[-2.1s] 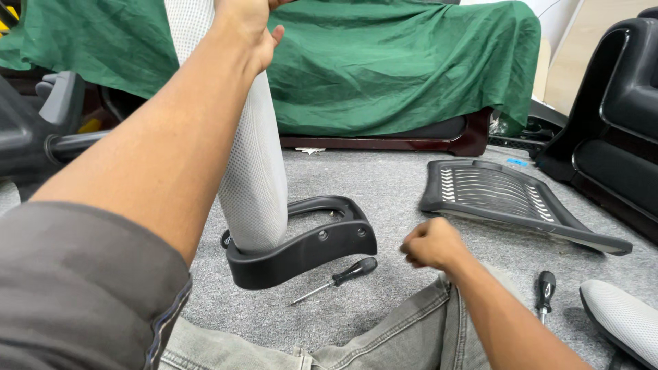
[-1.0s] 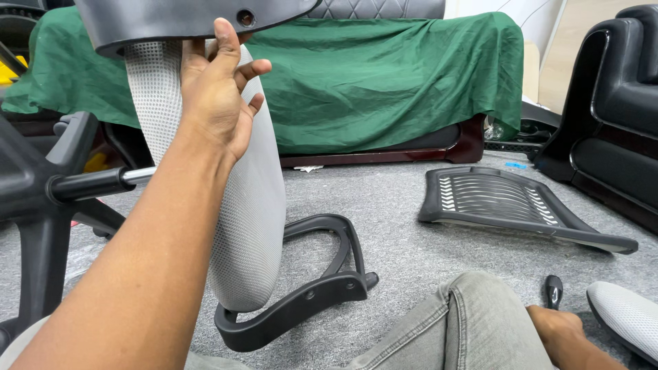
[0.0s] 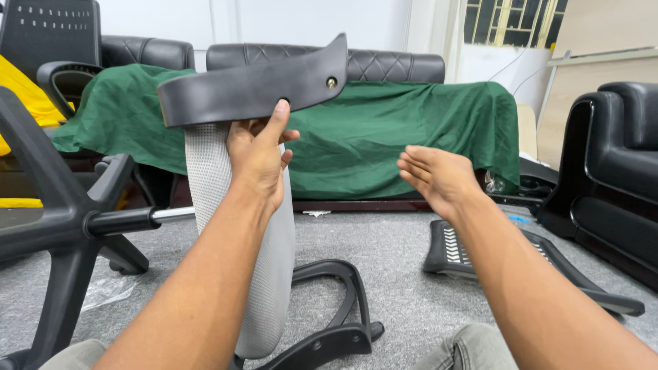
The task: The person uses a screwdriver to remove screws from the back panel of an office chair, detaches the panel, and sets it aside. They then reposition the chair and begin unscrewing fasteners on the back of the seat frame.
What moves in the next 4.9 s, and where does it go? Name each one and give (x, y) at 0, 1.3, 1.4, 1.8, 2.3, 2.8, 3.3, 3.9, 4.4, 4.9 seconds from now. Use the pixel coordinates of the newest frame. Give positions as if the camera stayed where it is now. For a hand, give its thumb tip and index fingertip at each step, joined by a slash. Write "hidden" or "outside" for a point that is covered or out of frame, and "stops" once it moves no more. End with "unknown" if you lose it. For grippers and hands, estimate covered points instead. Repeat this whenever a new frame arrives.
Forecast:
office chair with grey mesh seat, black armrests and wheeled base: (257, 231) (221, 213) (221, 214) (222, 217) (232, 233) stops
brass screw: (331, 82) (338, 106) (337, 108) (342, 128) (368, 159) (390, 211) (400, 253) (484, 288) hidden hidden
left hand: (286, 105)/(273, 109) (314, 102)/(318, 102) (314, 104)/(319, 105) (313, 111)/(320, 115) (352, 157)/(356, 156) (383, 209)/(383, 207) (394, 249)/(394, 247) (402, 279)/(403, 274) (392, 302)/(394, 298) (387, 301)/(388, 295)
right hand: (412, 150)/(409, 152) (338, 110)/(345, 95) (337, 113)/(341, 98) (341, 135)/(347, 132) (383, 158)/(375, 155) (402, 208)/(396, 204) (411, 255)/(406, 250) (495, 295)/(491, 290) (512, 347)/(514, 346) (509, 346)/(512, 346)

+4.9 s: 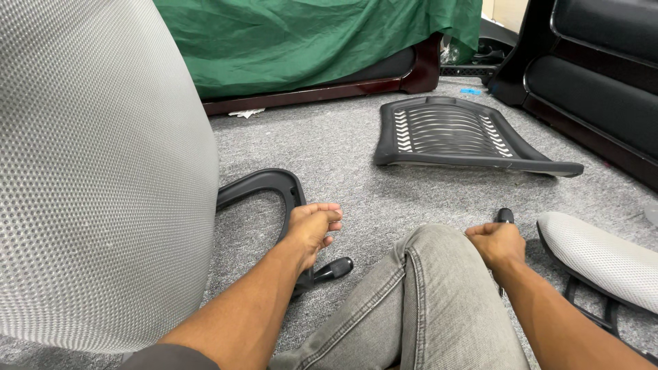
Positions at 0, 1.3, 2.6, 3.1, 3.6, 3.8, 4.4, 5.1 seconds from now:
black-handled screwdriver: (321, 274) (317, 282) (396, 195) (444, 218) (428, 221) stops
left hand: (339, 216)/(341, 210) (275, 214)/(278, 207) (304, 211)/(307, 207) (318, 217)/(321, 212) (302, 218)/(305, 211) (299, 215)/(302, 209) (272, 197)/(274, 185) (49, 264)/(49, 292)
right hand: (465, 240)/(468, 239) (343, 287)/(332, 273) (422, 209)/(419, 199) (456, 242)/(466, 253) (440, 224)/(454, 225) (415, 200)/(423, 197) (288, 211)/(304, 186) (263, 204)/(282, 181)

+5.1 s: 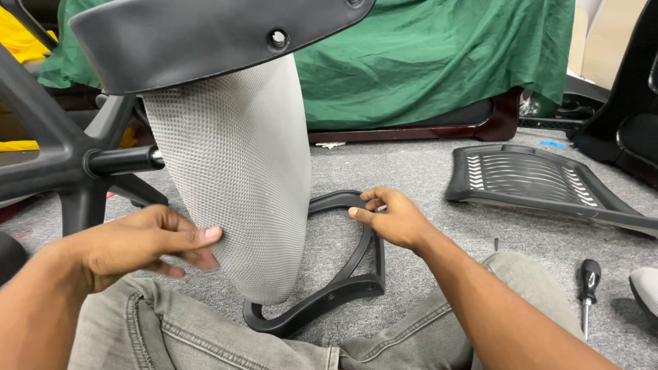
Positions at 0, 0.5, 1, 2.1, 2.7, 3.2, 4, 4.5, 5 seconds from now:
office chair with grey mesh seat, black armrests and wheeled base: (231, 159) (231, 162) (232, 158) (340, 139) (339, 137) (342, 134) (348, 137) (345, 133) (350, 122)
left hand: (212, 234)/(200, 256) (164, 165)/(227, 179) (212, 176)/(245, 172) (335, 143)/(333, 140) (322, 156)/(314, 154) (187, 213)/(172, 208) (190, 223)/(172, 233) (180, 234)/(164, 230) (237, 240)/(220, 241)
right hand: (350, 214)/(363, 199) (309, 173)/(316, 167) (235, 213)/(284, 153) (339, 167)/(373, 120) (362, 157)/(389, 122) (364, 162)/(388, 128) (378, 179)/(389, 141) (410, 165)/(414, 137) (420, 142)/(448, 117)

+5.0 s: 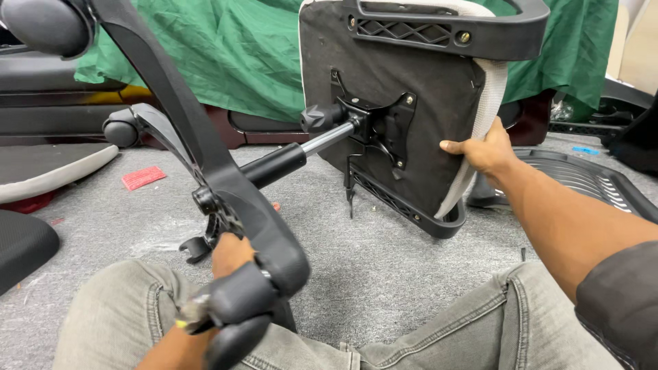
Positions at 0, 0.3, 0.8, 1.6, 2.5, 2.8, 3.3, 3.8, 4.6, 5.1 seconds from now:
office chair with grey mesh seat, black armrests and wheeled base: (375, 123) (384, 121) (387, 123) (390, 121) (387, 120) (377, 123) (379, 125) (394, 115) (410, 98) (385, 92)
left hand: (258, 237)/(240, 236) (281, 236)/(261, 239) (260, 224)/(268, 222) (229, 211)/(271, 218) (201, 194)/(218, 224) (175, 137)/(215, 143) (211, 152)/(222, 158) (252, 137)/(251, 149) (230, 60)/(240, 67) (164, 114)/(181, 121)
right hand: (446, 146)/(475, 122) (460, 150)/(504, 135) (426, 234)/(448, 209) (303, 299)/(299, 281) (262, 274)/(268, 243) (235, 243)/(237, 203) (235, 232)/(253, 181) (301, 215)/(310, 167) (290, 162)/(307, 130) (244, 273)/(246, 239)

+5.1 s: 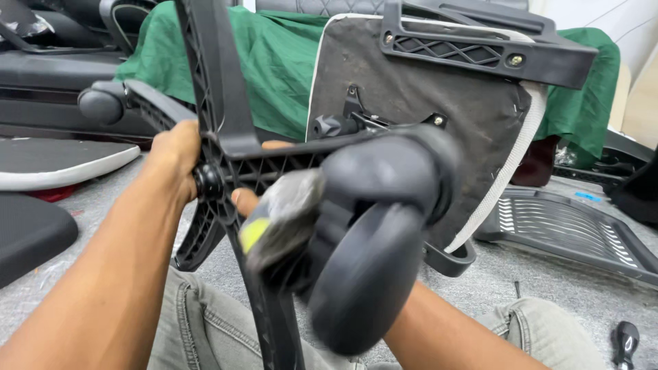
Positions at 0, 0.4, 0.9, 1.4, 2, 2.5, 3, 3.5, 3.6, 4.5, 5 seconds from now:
office chair with grey mesh seat, black armrests and wheeled base: (401, 118) (390, 140) (389, 142) (386, 141) (392, 152) stops
black-handled screwdriver: (517, 291) (517, 291) (517, 291) (517, 291) (517, 291) (517, 291) (517, 291) (517, 291) (517, 291) (517, 291) (538, 276)
left hand: (202, 124)/(215, 131) (188, 154)/(198, 163) (173, 154)/(176, 170) (218, 252)/(190, 269) (375, 260)/(301, 223) (443, 240)/(422, 225) (487, 232)/(468, 223) (514, 237)/(498, 231) (516, 240)/(499, 233) (502, 257)/(493, 256) (499, 252)/(490, 251)
right hand: (271, 272)/(272, 243) (227, 244)/(230, 220) (262, 214)/(268, 205) (363, 201)/(373, 172) (426, 205)/(438, 179) (468, 213)/(483, 188) (525, 232)/(539, 211) (561, 262)/(573, 247) (566, 271)/(578, 257) (530, 315)/(539, 321) (534, 291)/(544, 291)

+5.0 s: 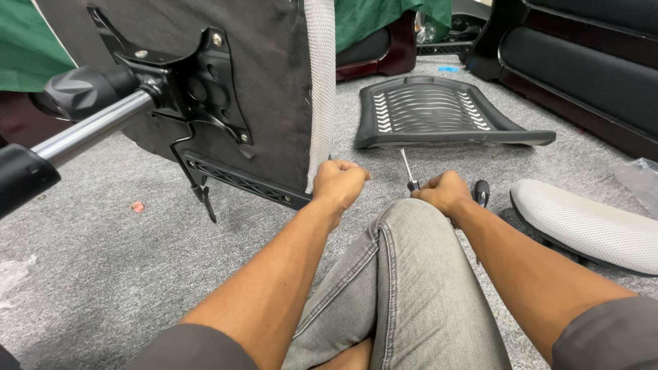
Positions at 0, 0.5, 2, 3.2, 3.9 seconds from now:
black-handled screwdriver: (413, 185) (405, 137) (161, 35) outside outside
left hand: (367, 176)/(361, 176) (358, 169)/(346, 159) (226, 96)/(231, 118) (179, 37)/(159, 49) outside/(156, 16)
right hand: (415, 198)/(424, 195) (404, 151)/(417, 145) (250, 43)/(272, 25) outside outside

